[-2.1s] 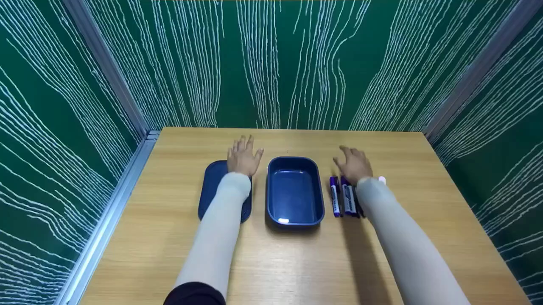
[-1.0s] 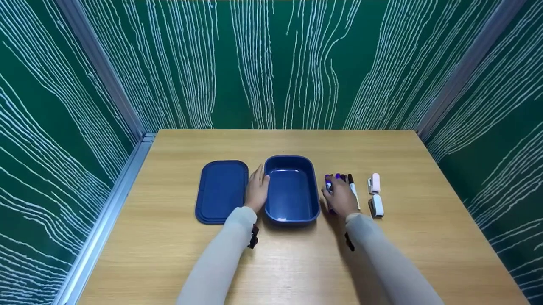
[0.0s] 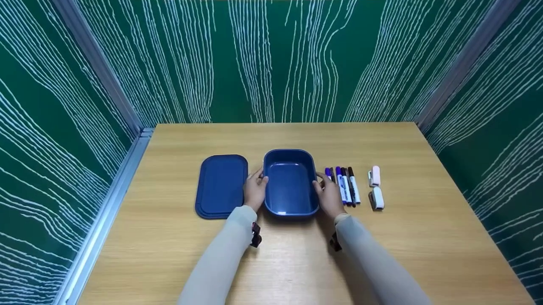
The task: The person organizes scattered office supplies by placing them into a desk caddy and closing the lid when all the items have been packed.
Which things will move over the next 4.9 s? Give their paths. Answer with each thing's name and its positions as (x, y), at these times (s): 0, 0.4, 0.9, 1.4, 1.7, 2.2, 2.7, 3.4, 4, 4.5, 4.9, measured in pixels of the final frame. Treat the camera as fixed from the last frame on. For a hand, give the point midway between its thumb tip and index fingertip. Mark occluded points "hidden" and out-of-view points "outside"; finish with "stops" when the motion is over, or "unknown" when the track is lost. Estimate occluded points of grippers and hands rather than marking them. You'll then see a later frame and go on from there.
right hand: (325, 175) (325, 173) (336, 175) (340, 189) (339, 190) (339, 191) (340, 190) (341, 188) (341, 184) (340, 181) (334, 176)

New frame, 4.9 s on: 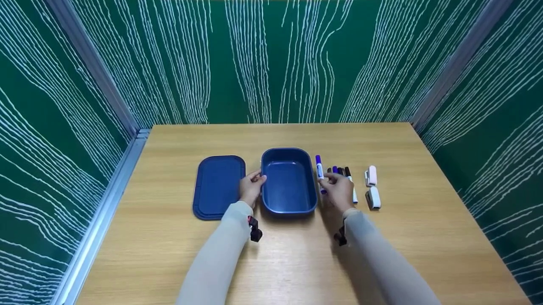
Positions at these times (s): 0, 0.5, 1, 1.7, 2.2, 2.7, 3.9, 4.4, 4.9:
white marker with blue cap: (321, 175) (311, 172) (298, 174) (281, 184) (276, 189) (274, 189) (268, 190) stops
right hand: (331, 175) (322, 174) (309, 176) (294, 185) (289, 190) (287, 192) (280, 195) (287, 180) (338, 158)

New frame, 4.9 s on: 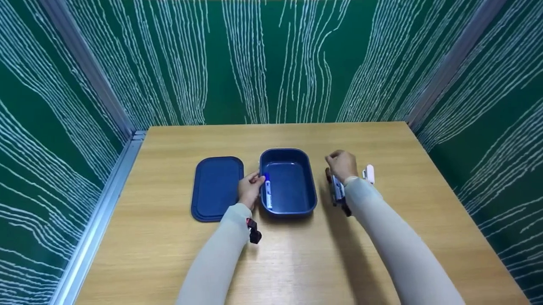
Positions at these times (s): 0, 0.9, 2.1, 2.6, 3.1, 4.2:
thin black pen: (331, 186) (331, 186) (328, 182) (326, 182) (322, 172) (293, 178)
right hand: (336, 157) (341, 183) (341, 182) (337, 178) (331, 171) (303, 176)

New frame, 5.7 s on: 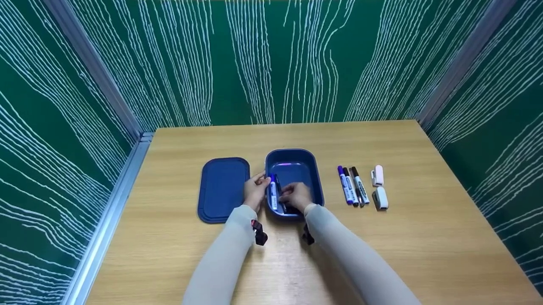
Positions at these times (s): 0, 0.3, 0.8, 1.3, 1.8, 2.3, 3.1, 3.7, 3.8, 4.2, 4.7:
right hand: (292, 194) (291, 195) (290, 196) (290, 192) (322, 154) (365, 169) (353, 185) (356, 184) (356, 183) (352, 185) (344, 177)

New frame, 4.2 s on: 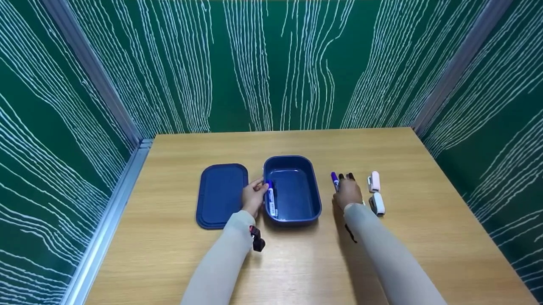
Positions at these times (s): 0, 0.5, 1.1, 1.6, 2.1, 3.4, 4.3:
white marker with blue cap: (338, 187) (331, 184) (311, 175) (297, 179) (287, 190) (279, 199) (284, 199)
right hand: (349, 191) (340, 183) (321, 174) (307, 177) (298, 188) (291, 197) (321, 162)

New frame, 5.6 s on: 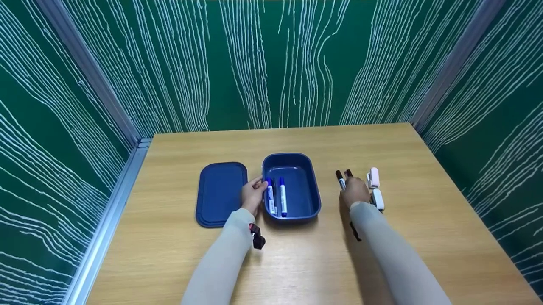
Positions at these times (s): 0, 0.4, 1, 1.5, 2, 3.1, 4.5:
white marker with black cap: (344, 186) (343, 186) (342, 186) (332, 182) (320, 173) (288, 188) (283, 196)
right hand: (355, 189) (355, 189) (354, 189) (343, 180) (331, 171) (301, 186) (294, 194)

